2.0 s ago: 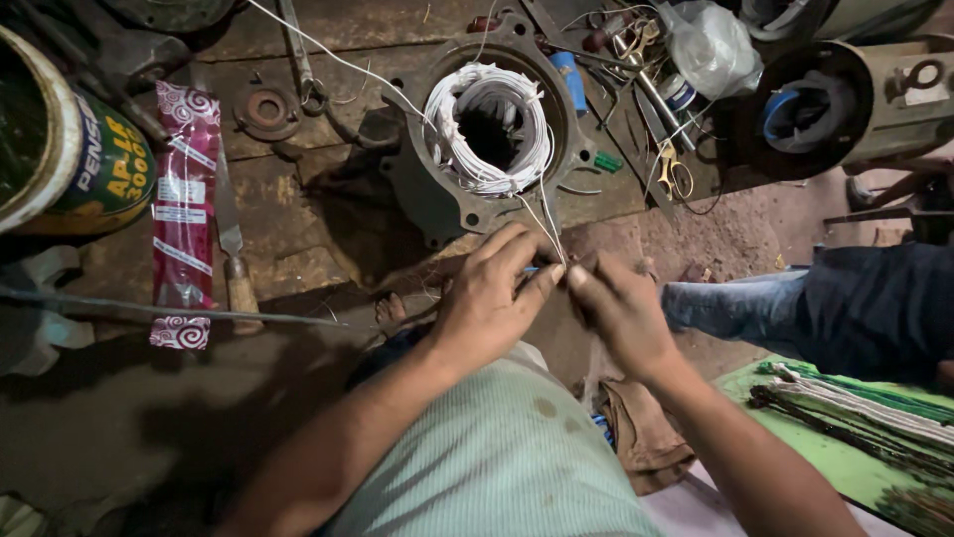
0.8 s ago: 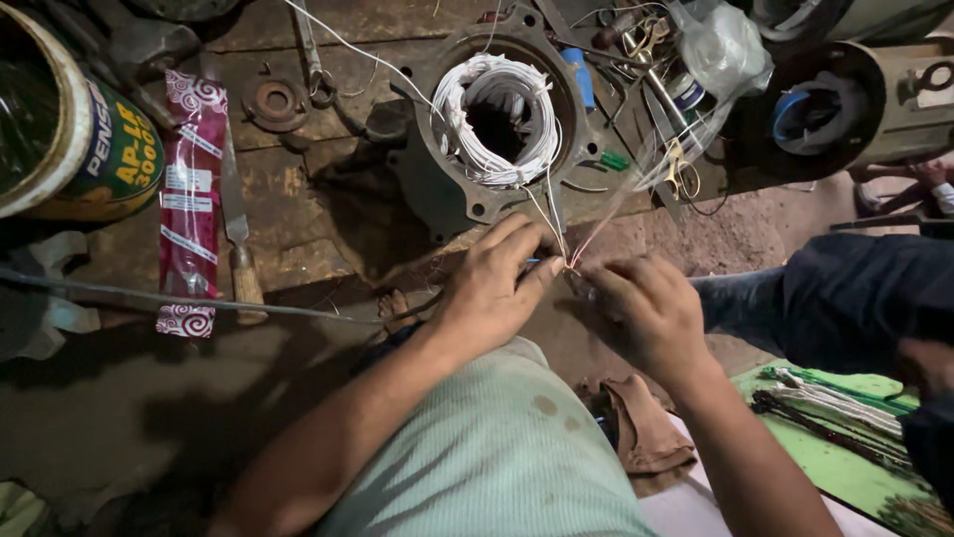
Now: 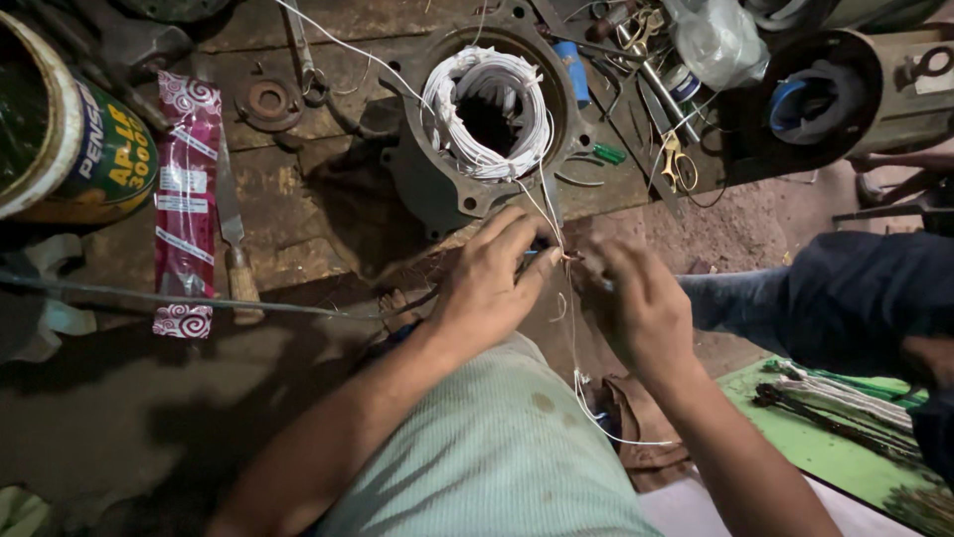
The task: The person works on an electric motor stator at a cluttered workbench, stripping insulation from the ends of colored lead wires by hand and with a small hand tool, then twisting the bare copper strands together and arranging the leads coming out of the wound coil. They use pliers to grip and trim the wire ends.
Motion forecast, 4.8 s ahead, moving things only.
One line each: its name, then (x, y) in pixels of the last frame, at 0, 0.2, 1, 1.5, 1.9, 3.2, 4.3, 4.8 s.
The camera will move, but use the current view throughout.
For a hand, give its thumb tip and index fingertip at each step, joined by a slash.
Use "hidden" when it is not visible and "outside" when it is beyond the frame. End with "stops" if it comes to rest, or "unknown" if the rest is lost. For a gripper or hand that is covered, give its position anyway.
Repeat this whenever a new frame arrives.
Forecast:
right hand: (587, 275)/(594, 242) (586, 288)/(580, 251) (576, 266)/(578, 240) (583, 270)/(583, 257) (577, 264)/(585, 256) (574, 276)/(581, 250) (566, 275)/(571, 252) (603, 256)/(604, 226)

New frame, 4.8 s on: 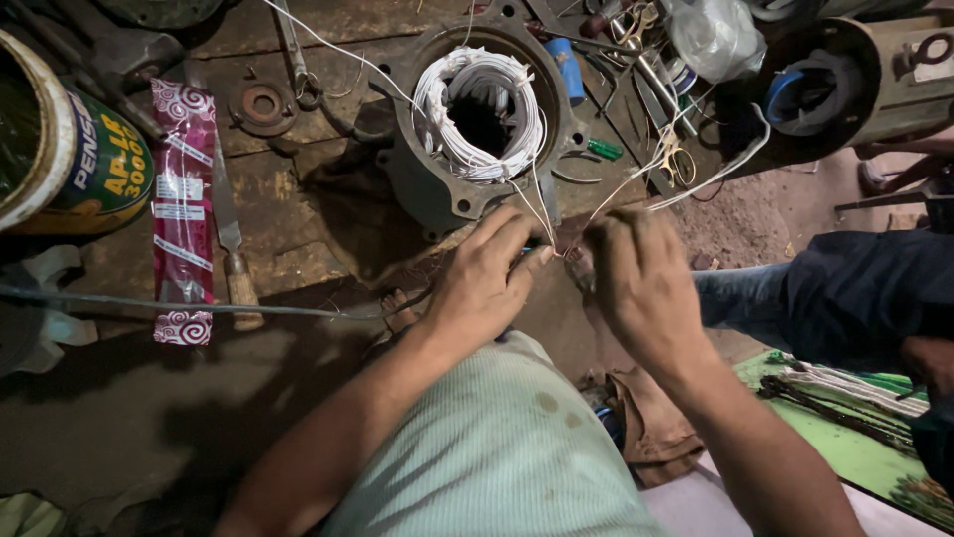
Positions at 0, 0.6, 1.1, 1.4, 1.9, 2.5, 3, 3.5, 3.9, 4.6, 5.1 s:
left hand: (543, 254)/(538, 227) (551, 261)/(542, 238) (541, 257)/(544, 236) (548, 256)/(543, 236) (534, 258)/(545, 232) (538, 258)/(544, 234) (540, 257)/(546, 239) (537, 262)/(540, 236) (564, 250)/(547, 238) (562, 252)/(544, 239) (556, 253)/(538, 237)
right hand: (600, 254)/(601, 224) (584, 271)/(572, 241) (563, 279)/(560, 263) (568, 281)/(580, 248) (558, 275)/(558, 266) (564, 269)/(557, 278) (567, 263)/(571, 270) (561, 277)/(570, 259) (570, 268)/(566, 279) (557, 273)/(560, 272) (563, 273)/(569, 253)

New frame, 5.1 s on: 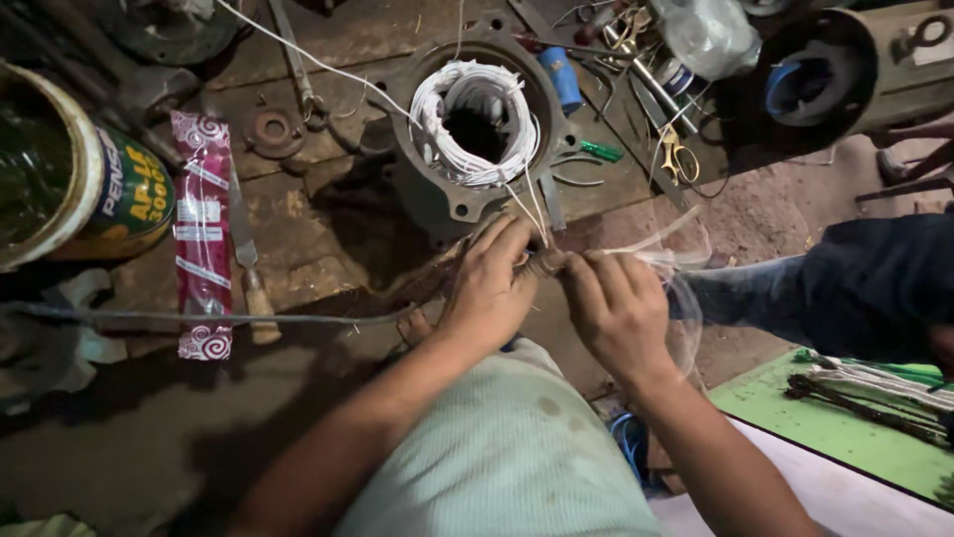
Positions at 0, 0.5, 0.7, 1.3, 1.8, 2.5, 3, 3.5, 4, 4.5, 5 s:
white stator lead wires with copper ends: (534, 219) (531, 222) (536, 224) (525, 244) (524, 245) (521, 234) (521, 234) (531, 234) (540, 239) (532, 224) (532, 224)
metal cutting pliers: (572, 173) (572, 173) (572, 173) (560, 167) (581, 152) (553, 261) (540, 260) (524, 259) (588, 252) (598, 238) (612, 241)
left hand: (558, 254)/(540, 239) (534, 258)/(532, 247) (534, 276)/(523, 244) (544, 299)/(524, 275) (523, 284)/(516, 279) (513, 284)/(498, 274) (505, 285)/(490, 273) (507, 282)/(495, 269) (522, 282)/(519, 269) (603, 271)/(614, 257) (615, 273)/(589, 257)
right hand: (568, 274)/(571, 254) (561, 268)/(554, 274) (587, 253)/(591, 243) (565, 182)/(554, 157) (563, 140)/(574, 126) (571, 278)/(570, 256) (544, 276)/(532, 268) (519, 276)/(524, 254) (590, 268)/(585, 269) (597, 254)/(586, 248) (651, 237)/(588, 228)

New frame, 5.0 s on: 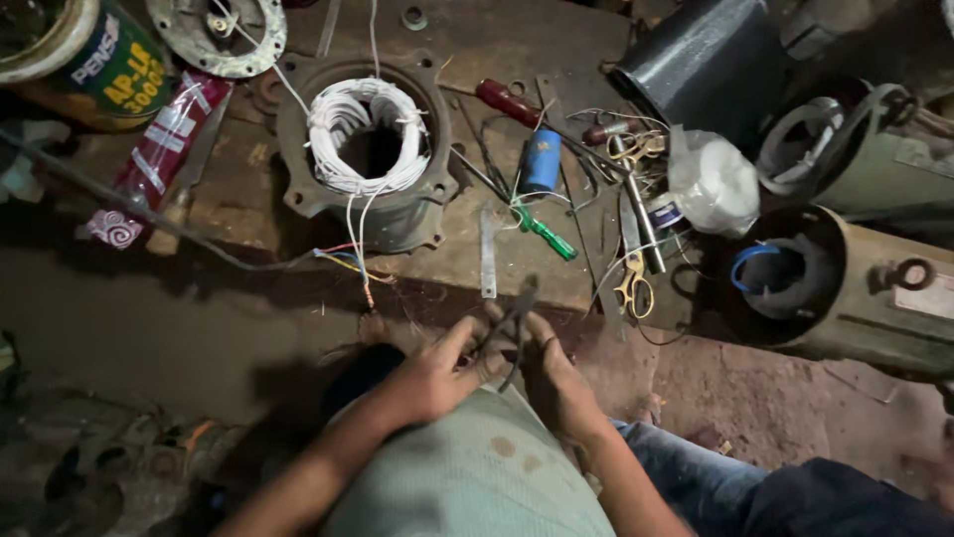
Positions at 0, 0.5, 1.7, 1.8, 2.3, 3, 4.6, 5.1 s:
metal cutting pliers: (514, 328) (368, 364) (291, 178) (294, 176) (280, 176) stops
left hand: (500, 361)/(491, 335) (383, 376)/(376, 351) (300, 228)/(299, 184) (301, 230)/(298, 190) (279, 222)/(267, 203) (45, 193)/(33, 178) outside unknown
right hand: (553, 344)/(512, 309) (513, 325)/(497, 307) (435, 365)/(454, 346) (429, 364)/(447, 346) (469, 318)/(478, 301) (488, 295)/(496, 280) (435, 283)/(461, 277) (429, 286)/(440, 298)

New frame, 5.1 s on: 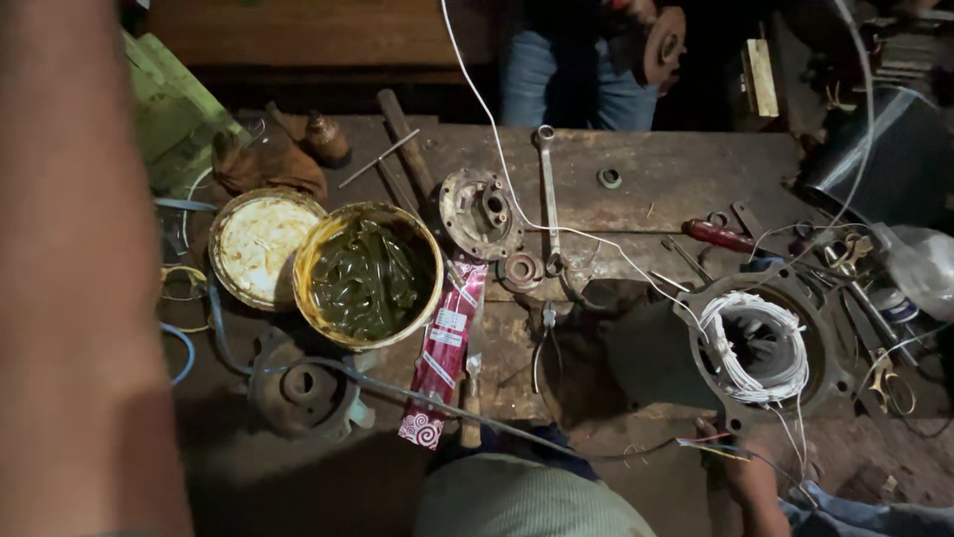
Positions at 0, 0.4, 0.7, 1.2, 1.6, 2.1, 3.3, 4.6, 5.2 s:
white stator lead wires with copper ends: (797, 442) (797, 442) (797, 442) (797, 442) (797, 442) (801, 448) (778, 426) (773, 437) (773, 437)
green-handled file: (325, 213) (317, 222) (308, 232) (520, 501) (660, 497) (711, 502) (714, 477) (704, 473) (695, 474)
right hand: (683, 415)/(689, 422) (691, 425)/(704, 409) (728, 446)/(745, 425) (757, 422)/(760, 412) (749, 490)/(749, 481) (771, 466)/(766, 484) (754, 440)/(749, 455) (719, 402)/(756, 389) (729, 390)/(765, 393)

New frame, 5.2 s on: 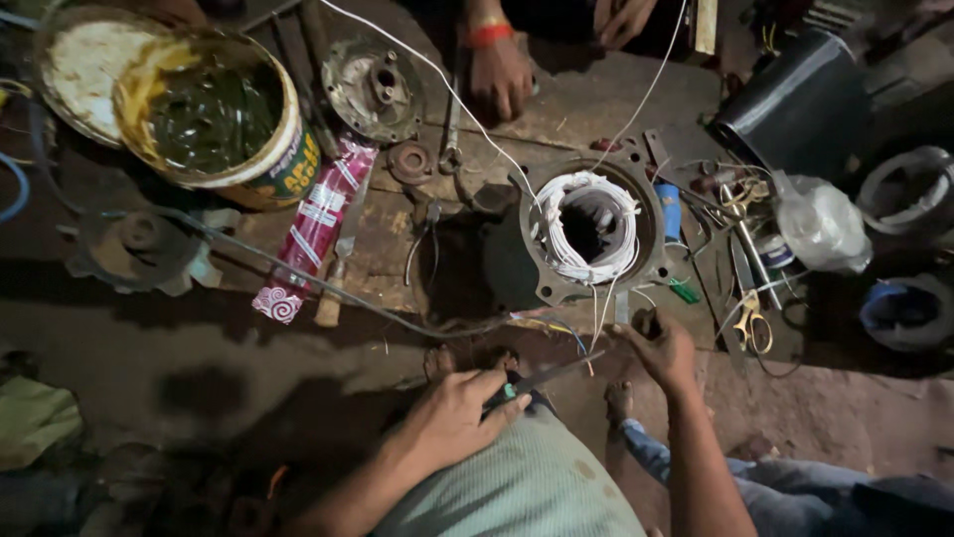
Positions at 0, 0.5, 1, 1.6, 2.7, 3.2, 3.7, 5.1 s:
green-handled file: (543, 377) (542, 381) (544, 377) (545, 376) (539, 377) (535, 377) (537, 374) (401, 278)
left hand: (526, 406)/(509, 395) (519, 406)/(504, 388) (519, 403)/(504, 388) (523, 404)/(506, 387) (514, 402)/(508, 376) (515, 402)/(494, 389) (518, 399)/(491, 386) (417, 290)/(402, 282)

